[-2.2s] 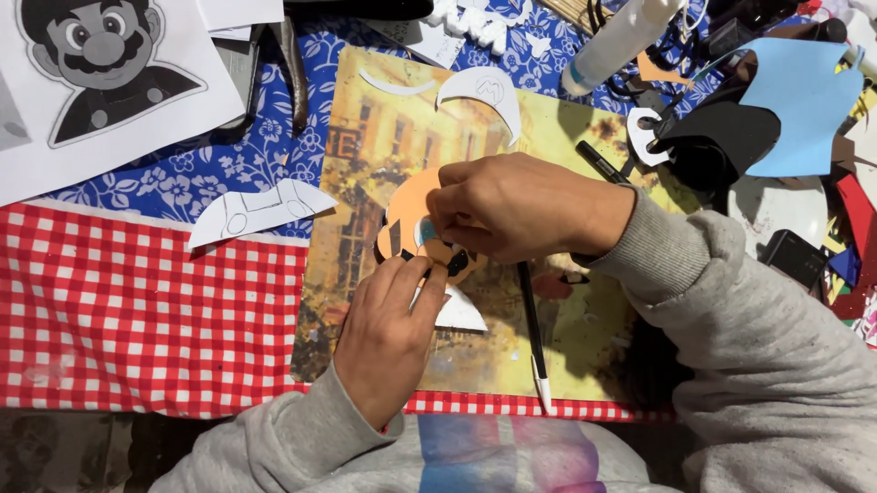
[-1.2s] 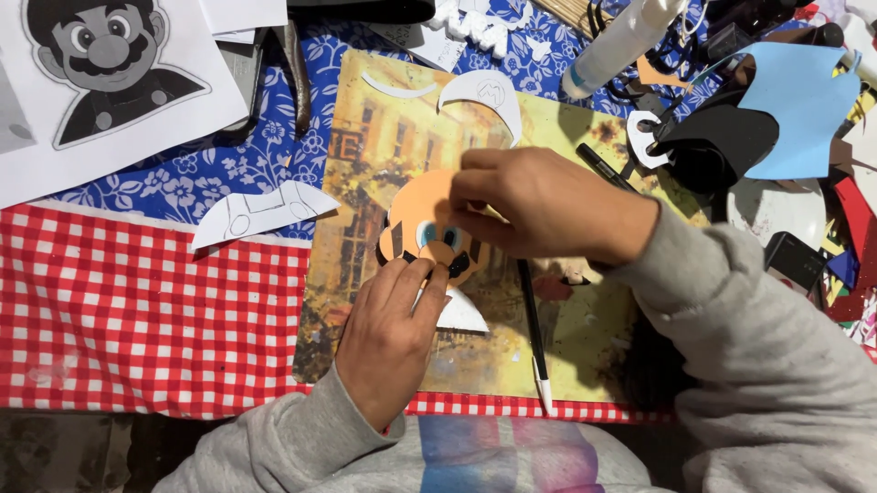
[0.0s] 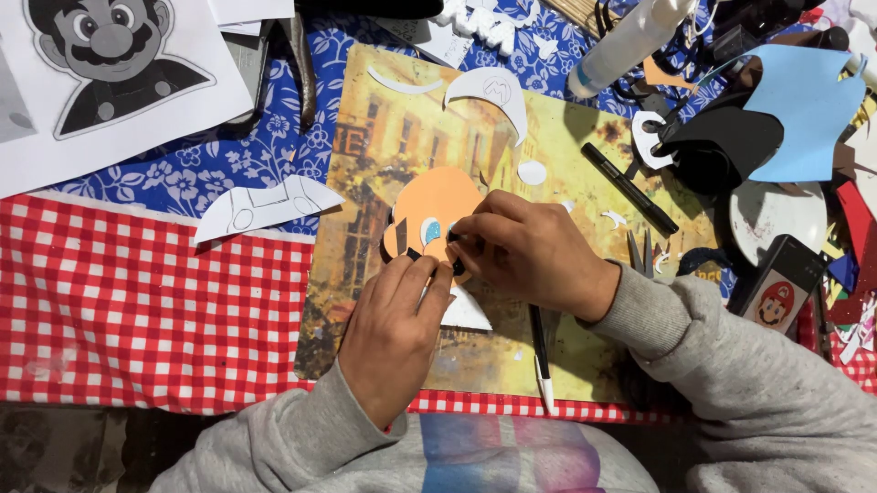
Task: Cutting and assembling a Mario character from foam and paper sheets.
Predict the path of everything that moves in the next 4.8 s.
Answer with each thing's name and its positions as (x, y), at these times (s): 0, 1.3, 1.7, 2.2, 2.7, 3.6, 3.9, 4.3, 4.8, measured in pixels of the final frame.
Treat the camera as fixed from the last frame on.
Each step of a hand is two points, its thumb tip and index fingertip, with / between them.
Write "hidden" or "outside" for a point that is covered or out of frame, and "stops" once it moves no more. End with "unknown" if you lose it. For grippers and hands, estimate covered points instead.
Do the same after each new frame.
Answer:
left hand: (446, 306)/(446, 262) (445, 308)/(443, 264) (448, 307)/(444, 263) (451, 308)/(445, 264) (450, 307)/(447, 263) (449, 308)/(446, 260) (449, 309)/(446, 264) (448, 306)/(444, 264) (512, 360)/(515, 338)
right hand: (459, 253)/(461, 234) (463, 249)/(466, 231) (452, 251)/(461, 234) (474, 249)/(450, 229) (477, 247)/(449, 229) (465, 244)/(453, 226) (474, 252)/(457, 226) (526, 243)/(533, 235) (572, 387)/(546, 363)

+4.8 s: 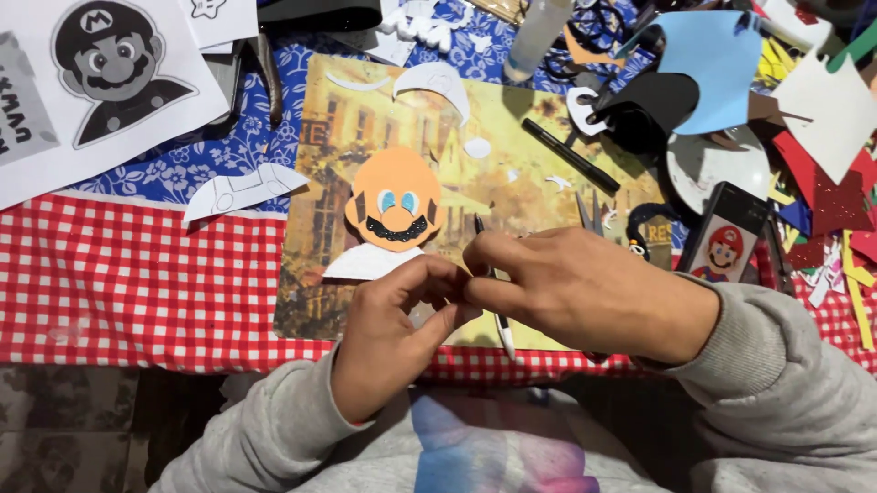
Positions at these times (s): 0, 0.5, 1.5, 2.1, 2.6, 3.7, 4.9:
left hand: (465, 305)/(465, 284) (509, 344)/(514, 319) (550, 341)/(552, 331) (407, 284)/(413, 271) (425, 295)/(427, 285) stops
right hand: (506, 312)/(482, 291) (562, 367)/(546, 343) (567, 340)/(572, 337) (494, 227)/(471, 208) (462, 236)/(435, 208) (455, 254)/(433, 217) (441, 233)/(404, 203)

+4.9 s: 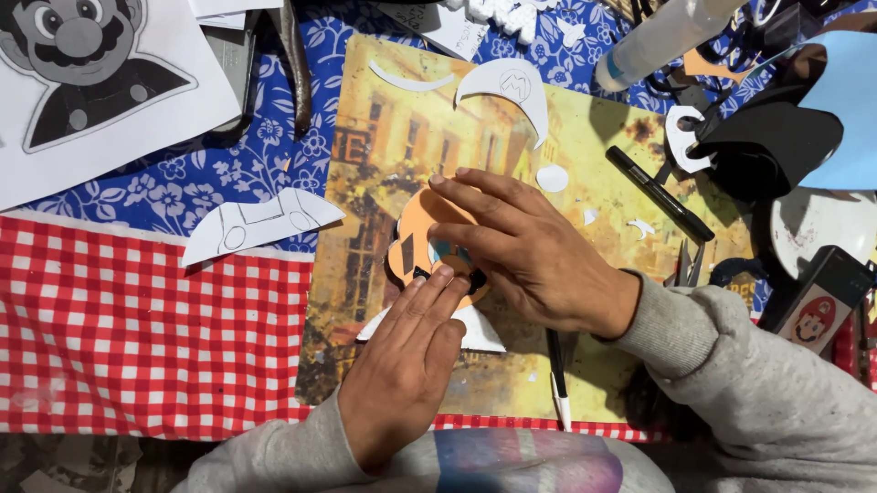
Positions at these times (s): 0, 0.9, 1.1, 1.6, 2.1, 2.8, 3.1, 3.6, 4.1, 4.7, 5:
tiny black foam pupil piece: hidden hidden hidden hidden (439, 332) (456, 273) (462, 252) stops
left hand: (453, 341)/(455, 323) (451, 339)/(454, 316) (451, 338)/(451, 311) (437, 341)/(452, 331) (430, 331)/(413, 307) (434, 332)/(427, 315) (423, 332)/(447, 278) stops
right hand: (478, 265)/(436, 226) (478, 274)/(441, 240) (492, 276)/(451, 243) (507, 263)/(470, 229) (464, 339)/(449, 324) (487, 284)/(485, 284) (471, 253)/(478, 260) (470, 252)/(483, 258) (471, 253)/(481, 256) (470, 250)/(488, 260) (480, 239)/(485, 248)

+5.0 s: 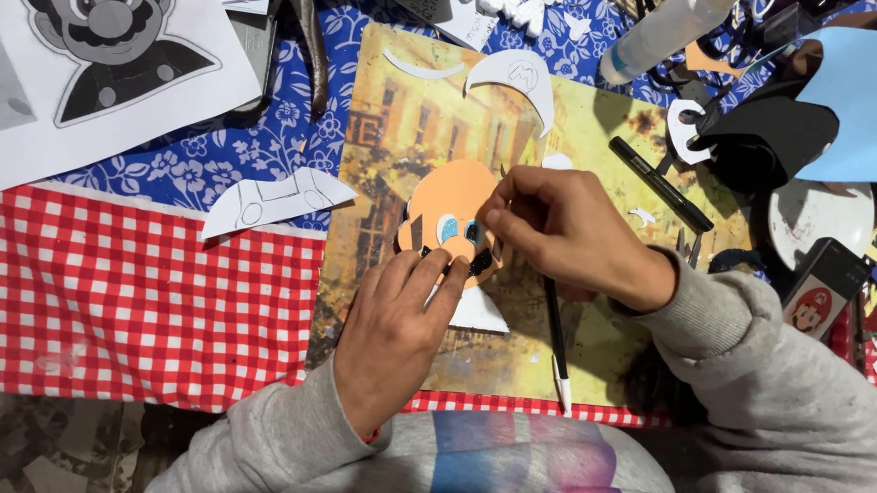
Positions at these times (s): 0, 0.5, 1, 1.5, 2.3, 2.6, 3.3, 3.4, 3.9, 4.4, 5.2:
tiny black foam pupil piece: (473, 233) (468, 227) hidden hidden hidden hidden (617, 322) (618, 324) (644, 349) stops
black-handled scissors: (687, 255) (687, 255) (687, 255) (687, 255) (687, 255) (687, 255) (665, 303) (660, 313) (659, 379) (649, 372) (655, 380)
left hand: (435, 307)/(460, 252) (433, 307)/(457, 252) (433, 307)/(458, 255) (498, 362)/(509, 304) (570, 330)/(572, 312) (587, 320)/(590, 304) (614, 328)/(611, 323) (615, 328)/(611, 331) (639, 351)/(636, 349) stops
right hand: (490, 221)/(495, 230) (479, 242)/(472, 221) (481, 244)/(483, 223) (548, 376)/(516, 350) (654, 329)/(651, 318) (670, 330)/(661, 321) (671, 366)/(703, 320) (675, 379)/(697, 333) (685, 479)/(602, 370) (661, 461)/(597, 369) (655, 456)/(597, 371)

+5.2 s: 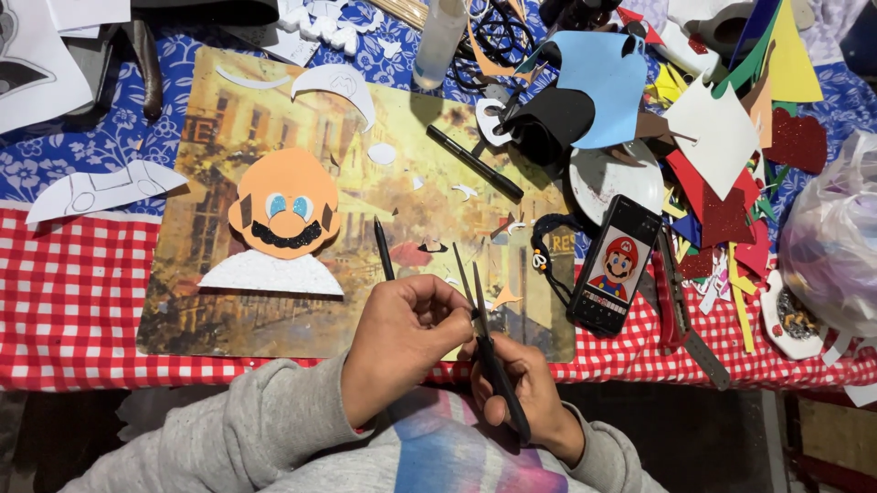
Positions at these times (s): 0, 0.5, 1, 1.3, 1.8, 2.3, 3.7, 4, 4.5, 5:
tiny black foam pupil piece: (474, 314) (473, 310) (473, 308) (471, 307) (473, 305) (456, 304) hidden hidden (329, 221) (332, 228)
black-handled scissors: (484, 337) (482, 336) (481, 334) (479, 334) (490, 327) (531, 301) (428, 283) stops
left hand: (466, 320)/(467, 313) (465, 317)/(468, 312) (467, 310)/(467, 311) (465, 309)/(467, 312) (465, 308)/(466, 309) (449, 302)/(449, 302) (346, 303)/(330, 265) (322, 303)/(321, 282) (340, 295)/(330, 256) (340, 297)/(330, 260)
right hand: (495, 408)/(464, 355) (492, 405)/(462, 352) (489, 402)/(457, 341) (484, 400)/(456, 339) (478, 386)/(458, 344) (510, 348)/(539, 310) (363, 308)/(345, 282) (358, 230)/(350, 227) (338, 221)/(334, 218) (340, 228)/(335, 223)

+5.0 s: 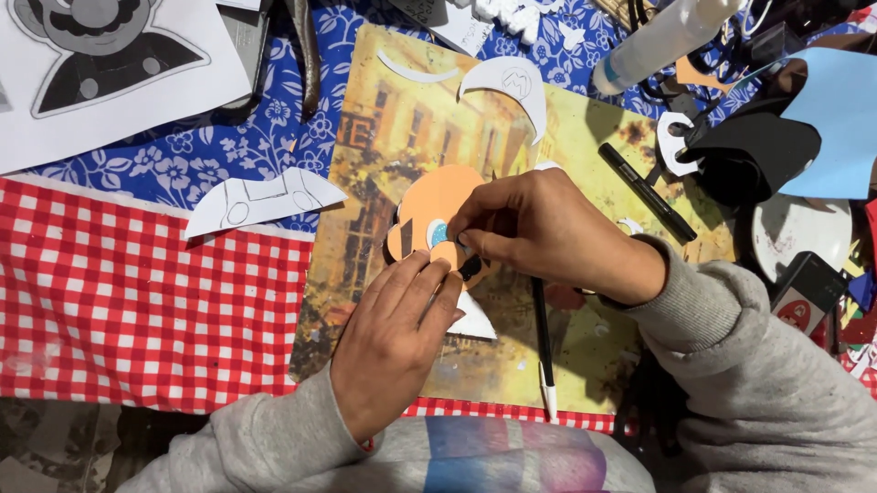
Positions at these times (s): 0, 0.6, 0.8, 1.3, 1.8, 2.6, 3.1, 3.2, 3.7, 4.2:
right hand: (468, 240)/(459, 230) (466, 239)/(460, 229) (465, 239)/(459, 232) (464, 237)/(460, 229) (467, 238)/(465, 233) (485, 263)/(471, 237) (495, 254)/(455, 235) (495, 254)/(454, 237) (502, 257)/(453, 241) (505, 260)/(454, 241)

